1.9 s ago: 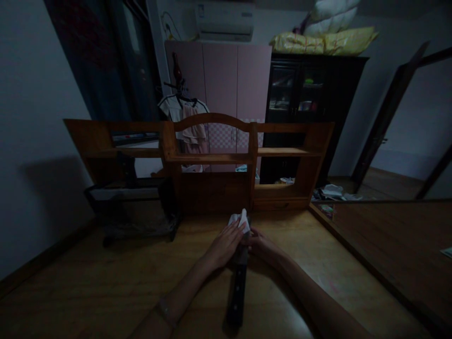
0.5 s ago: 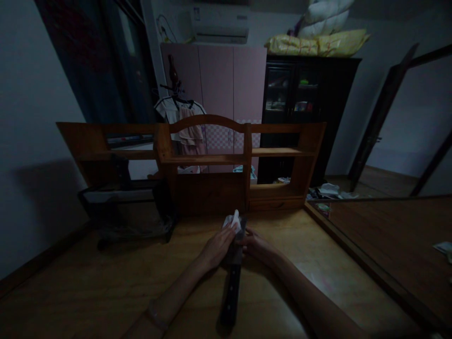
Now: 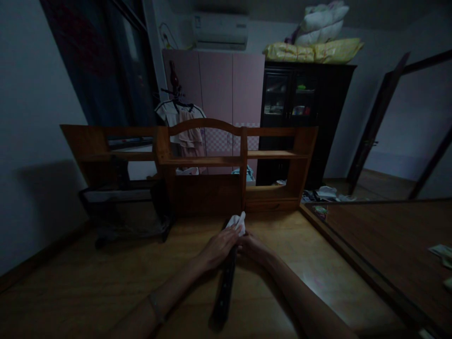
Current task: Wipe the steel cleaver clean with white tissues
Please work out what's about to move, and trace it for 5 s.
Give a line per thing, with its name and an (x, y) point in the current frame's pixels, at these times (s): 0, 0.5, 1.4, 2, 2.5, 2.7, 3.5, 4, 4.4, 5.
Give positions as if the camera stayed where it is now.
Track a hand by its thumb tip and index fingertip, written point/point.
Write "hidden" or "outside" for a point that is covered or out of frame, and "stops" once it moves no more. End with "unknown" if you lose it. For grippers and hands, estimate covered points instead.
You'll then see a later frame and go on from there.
steel cleaver with black handle: (230, 259) (229, 260) (229, 257) (230, 255) (239, 242) (239, 242) (242, 243) (238, 251) (238, 255) (237, 255)
white tissue: (237, 224) (229, 227) (230, 219) (224, 228) (231, 229) (235, 229) (236, 234) (232, 230) (233, 227) (231, 226)
left hand: (238, 238)/(245, 227) (231, 239)/(240, 231) (230, 227)/(236, 218) (222, 231)/(223, 243) (227, 240)/(234, 238) (230, 243)/(238, 238) (236, 248)/(246, 244) (235, 245)/(246, 238) (234, 245)/(244, 234) (234, 250)/(244, 235)
right hand: (235, 242)/(233, 232) (235, 243)/(233, 229) (236, 243)/(233, 228) (236, 243)/(232, 228) (246, 222)/(246, 218) unknown

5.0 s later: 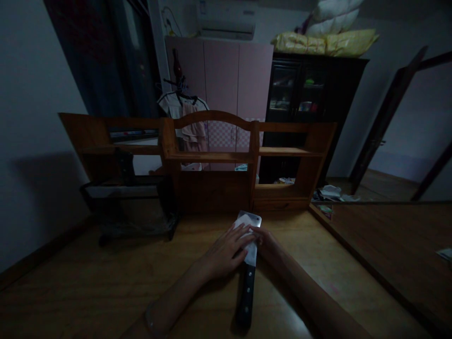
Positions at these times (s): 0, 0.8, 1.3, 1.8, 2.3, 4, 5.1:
left hand: (247, 252)/(258, 236) (247, 248)/(240, 220) (234, 226)/(241, 227) (240, 231)/(245, 242) (243, 234)/(249, 247) (245, 247)/(246, 249) (242, 243)/(246, 247)

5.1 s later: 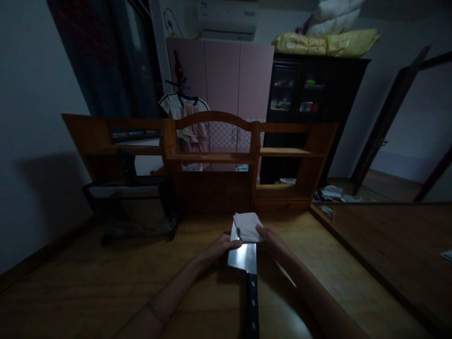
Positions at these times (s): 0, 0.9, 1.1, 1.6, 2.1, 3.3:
white tissue: hidden (255, 223) (254, 224) (250, 229) (236, 231) (245, 223)
left hand: (243, 243)/(247, 247) (243, 242)/(247, 248) (243, 243)/(247, 248) (243, 243)/(248, 245) (246, 248)/(250, 239) (242, 254)/(246, 255)

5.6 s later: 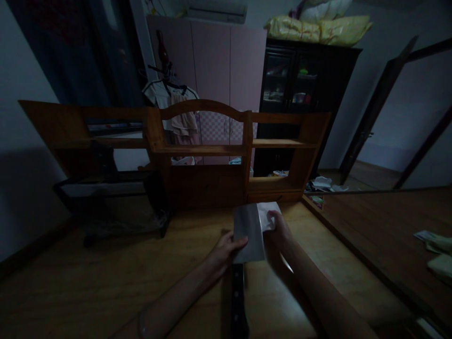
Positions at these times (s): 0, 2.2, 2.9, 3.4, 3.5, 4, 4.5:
white tissue: hidden hidden (262, 211) (245, 212) (238, 221) (245, 213) (242, 216)
left hand: (248, 240)/(249, 234) (246, 258)/(249, 233) (246, 258)/(249, 233) (246, 257)/(249, 234) (246, 257)/(248, 236) (247, 261)/(252, 233) (247, 262)/(250, 236)

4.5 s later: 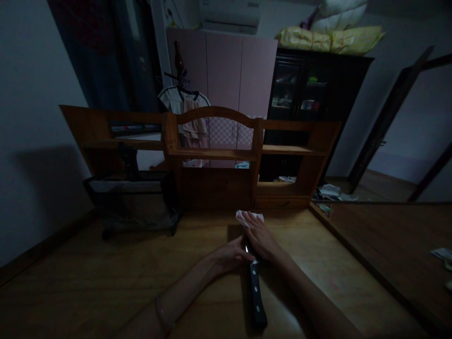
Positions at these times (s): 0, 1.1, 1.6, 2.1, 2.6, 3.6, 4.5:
right hand: (246, 229)/(239, 215) (251, 226)/(248, 212) stops

